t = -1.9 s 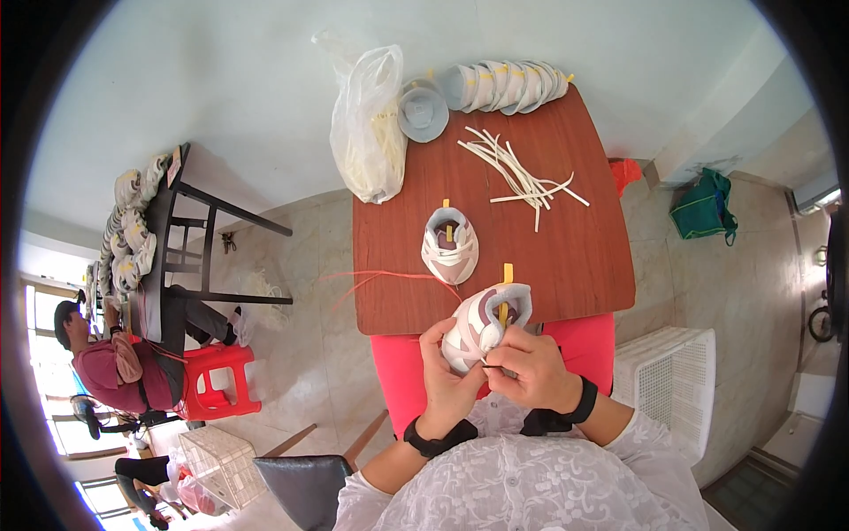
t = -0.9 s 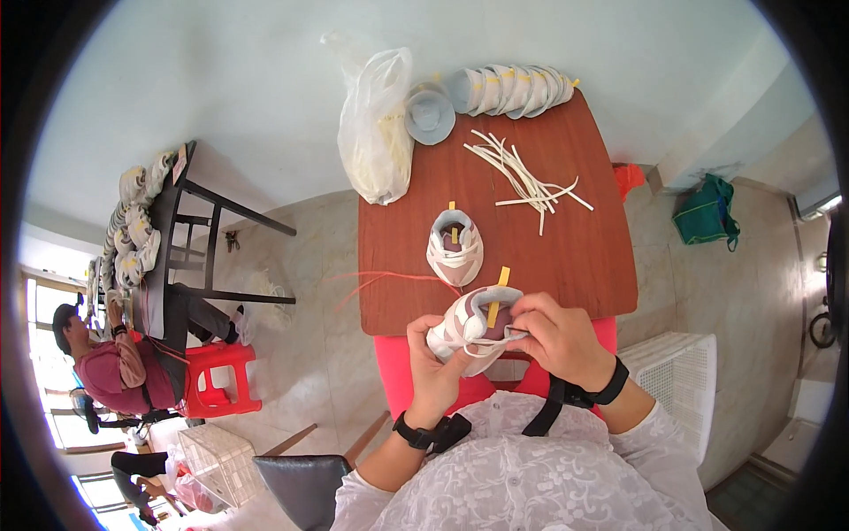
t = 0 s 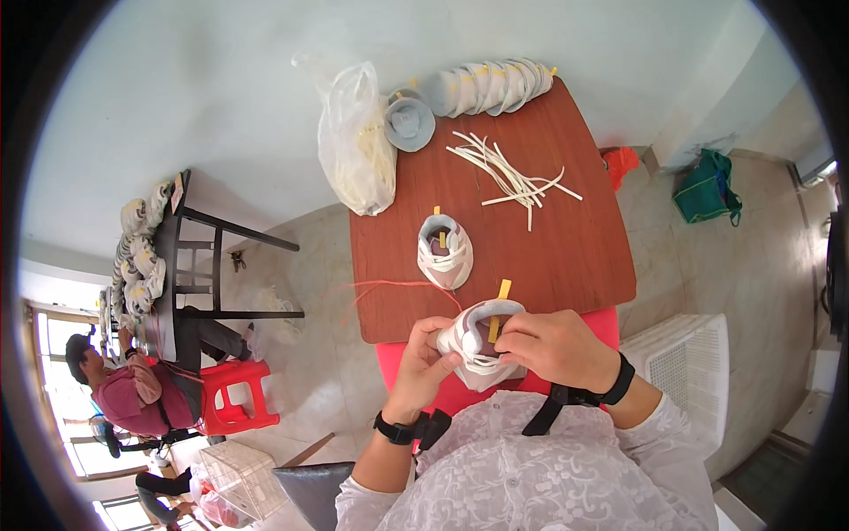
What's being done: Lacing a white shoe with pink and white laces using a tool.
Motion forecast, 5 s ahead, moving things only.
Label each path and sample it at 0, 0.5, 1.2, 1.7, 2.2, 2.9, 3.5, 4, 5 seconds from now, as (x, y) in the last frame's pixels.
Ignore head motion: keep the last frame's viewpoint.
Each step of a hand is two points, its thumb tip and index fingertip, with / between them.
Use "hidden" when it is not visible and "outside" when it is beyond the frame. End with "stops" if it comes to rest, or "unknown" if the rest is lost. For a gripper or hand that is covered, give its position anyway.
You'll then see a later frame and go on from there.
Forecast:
white and pink shoe upper: (482, 342) (485, 347) (471, 344) (474, 352) (474, 332) (469, 339) (464, 336) (468, 341) (473, 341)
green-handled lacing tool: (508, 339) (508, 344) (512, 342) (518, 346) (511, 326) (521, 332) (501, 318) (510, 323) (505, 331)
left hand: (463, 358)/(455, 323) (476, 356)/(467, 321) (448, 345)/(445, 320) (426, 380)/(450, 297) (481, 362)/(450, 304) (467, 363)/(439, 317) (472, 366)/(440, 330) (476, 367)/(446, 330) (444, 347)/(439, 317)
right hand: (509, 357)/(509, 348) (498, 350)/(491, 336) (494, 351)/(495, 330) (510, 365)/(502, 350) (508, 341)/(502, 318) (495, 350)/(503, 316) (498, 320)/(495, 308) (495, 337)/(494, 326) (494, 335)/(499, 326)

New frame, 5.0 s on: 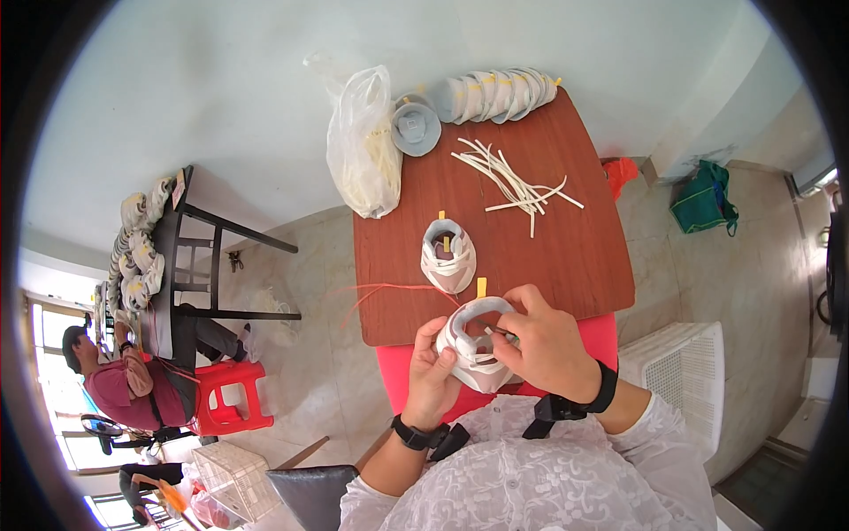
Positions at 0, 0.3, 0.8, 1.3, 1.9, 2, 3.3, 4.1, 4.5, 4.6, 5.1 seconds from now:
green-handled lacing tool: (509, 335) (510, 335) (520, 337) (500, 369) (505, 367) (505, 367) (491, 347) (508, 338) (516, 338) (512, 339) (508, 339)
left hand: (449, 350)/(444, 320) (446, 349)/(439, 320) (440, 348)/(435, 321) (455, 359)/(437, 317) (471, 362)/(437, 313) (472, 363)/(438, 314) (482, 374)/(456, 328) (488, 358)/(450, 324) (489, 364)/(479, 349) (488, 364)/(479, 351) (488, 369)/(480, 362)
right hand: (498, 338)/(504, 330) (498, 342)/(502, 332) (502, 346)/(497, 329) (505, 357)/(500, 351) (500, 352)/(497, 342) (499, 359)/(495, 349) (498, 351)/(503, 337) (496, 341)/(499, 341) (497, 355)/(499, 361) (493, 355)/(500, 359) (492, 347)/(497, 345)

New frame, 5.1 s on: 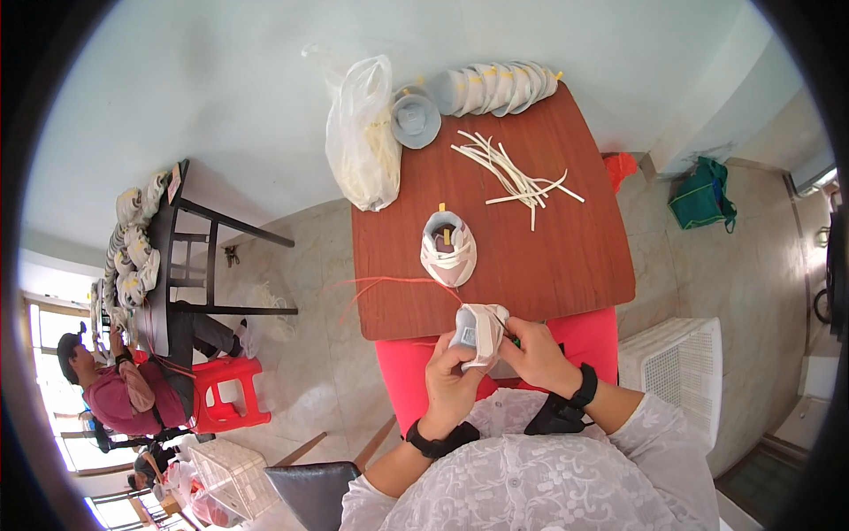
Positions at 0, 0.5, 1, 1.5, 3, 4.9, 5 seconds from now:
white and pink shoe upper: (479, 335) (473, 321) (507, 338) (496, 327) (509, 315) (502, 320) (509, 319)
green-handled lacing tool: (509, 333) (532, 335) (546, 308) hidden (519, 359) (527, 360) (529, 359)
left hand: (490, 363)/(482, 356) (468, 350)/(454, 313) (489, 373)/(462, 310) (468, 357)/(467, 353) (485, 352)/(483, 336) (499, 356)/(501, 342) (501, 358)/(510, 346)
right hand: (494, 341)/(499, 338) (509, 337)/(516, 306) (523, 348)/(523, 296) (509, 344)/(526, 296) (518, 358)/(513, 343) (517, 357)/(517, 349) (520, 361)/(519, 353)

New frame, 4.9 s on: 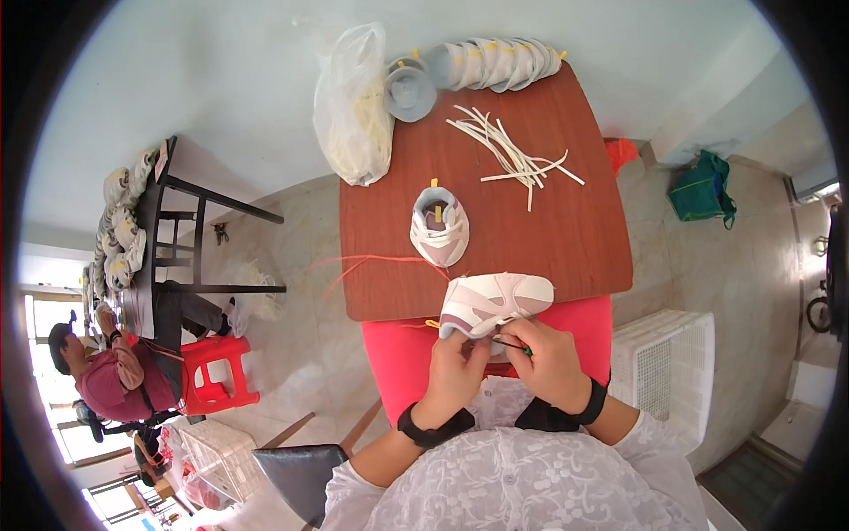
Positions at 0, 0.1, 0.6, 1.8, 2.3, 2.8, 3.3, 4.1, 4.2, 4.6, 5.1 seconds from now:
white and pink shoe upper: (494, 304) (501, 303) (508, 302) (521, 293) (503, 311) (500, 319) (493, 302) (489, 313) (493, 314) (496, 324) (500, 311)
green-handled lacing tool: (519, 348) (521, 347) (532, 351) (538, 333) (533, 341) (526, 350) (518, 333) (510, 345) (508, 345) (511, 348) (514, 352)
left hand: (489, 342)/(492, 327) (492, 344)/(501, 331) (502, 353)/(512, 337) (507, 343)/(509, 329) (497, 357)/(504, 349) (501, 360)/(508, 351) (489, 348)/(492, 336) (478, 349)/(479, 336) (481, 354)/(484, 339) (483, 363)/(486, 345) (491, 361)/(494, 347)
right hand: (508, 344)/(508, 336) (512, 348)/(511, 339) (520, 348)/(521, 339) (527, 339)/(524, 327) (522, 354)/(515, 345) (520, 360)/(506, 352) (516, 335)/(509, 320) (513, 348)/(507, 328) (517, 348)/(509, 331) (516, 359)/(510, 350) (509, 353)/(511, 344)

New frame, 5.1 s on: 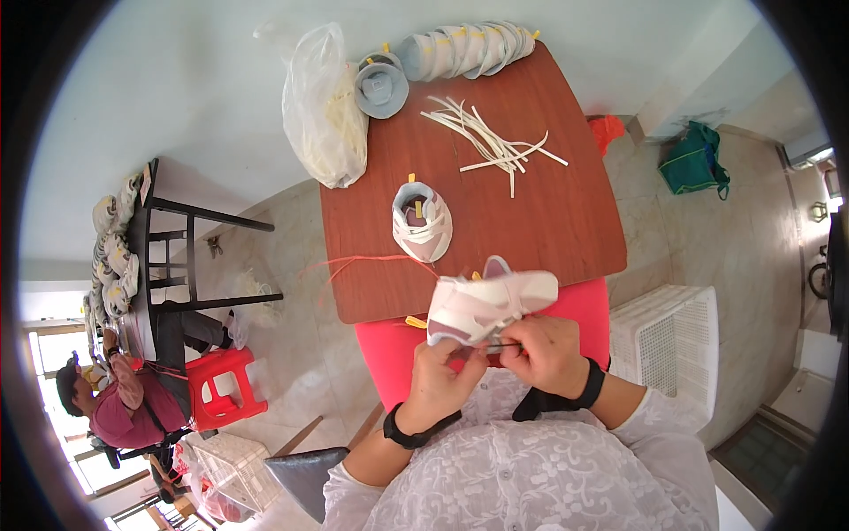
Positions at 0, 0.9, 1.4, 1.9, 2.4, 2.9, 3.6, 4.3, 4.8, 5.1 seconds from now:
white and pink shoe upper: (488, 304) (483, 295) (492, 298) (502, 304) (500, 319) (473, 296) (477, 341) (482, 330) (488, 315) (488, 351)
green-handled lacing tool: (505, 345) (503, 333) (506, 353) (509, 374) (497, 382) (557, 337) (518, 323) (526, 310) (707, 518) (480, 342)
left hand: (483, 356)/(485, 341) (473, 347)/(479, 338) (474, 355)/(499, 344) (487, 362)/(494, 362) (485, 360)/(491, 348) (468, 339)/(472, 323) (469, 357)/(457, 319) (454, 338)/(452, 322) (445, 331)/(442, 310) (462, 340)/(468, 324)
right hand: (500, 347)/(501, 337) (495, 344)/(494, 330) (506, 357)/(505, 349) (516, 363)/(512, 358) (518, 368)/(505, 362) (531, 330)/(536, 321) (517, 330)/(526, 321) (503, 323)/(516, 302) outside (492, 340)/(492, 334)

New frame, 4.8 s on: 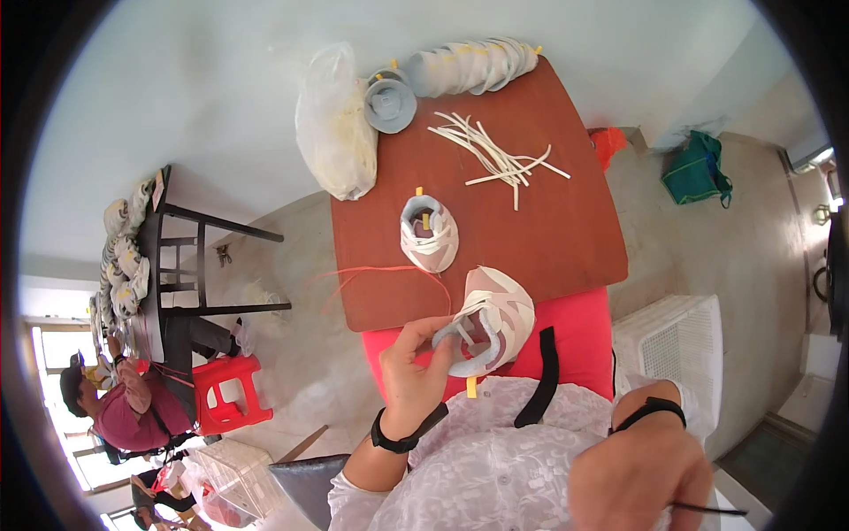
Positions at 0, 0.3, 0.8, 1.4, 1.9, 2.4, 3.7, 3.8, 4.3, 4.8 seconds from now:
white and pink shoe upper: (491, 323) (490, 356) (490, 356) (493, 372) (496, 375) (491, 381) (509, 393) (506, 393) (503, 403) (502, 367)
green-handled lacing tool: (703, 510) (481, 346) hidden hidden hidden hidden (503, 335) (498, 336) (494, 340) (534, 313)
left hand: (449, 338)/(446, 318) (466, 347)/(471, 331) (465, 340)/(466, 327) (465, 339)/(467, 326) (470, 342)/(473, 330) (469, 348)/(472, 338) (468, 375)/(488, 368) (464, 374)/(475, 370) (461, 382)/(470, 380) (465, 369)/(467, 361)
right hand: outside (493, 344)/(493, 338) (493, 353)/(488, 346) (491, 356)/(486, 354) (502, 350)/(497, 349) (489, 358)/(497, 350) (501, 360)/(500, 343) (499, 358)/(498, 340) (490, 367)/(489, 347) (508, 326)/(505, 310)

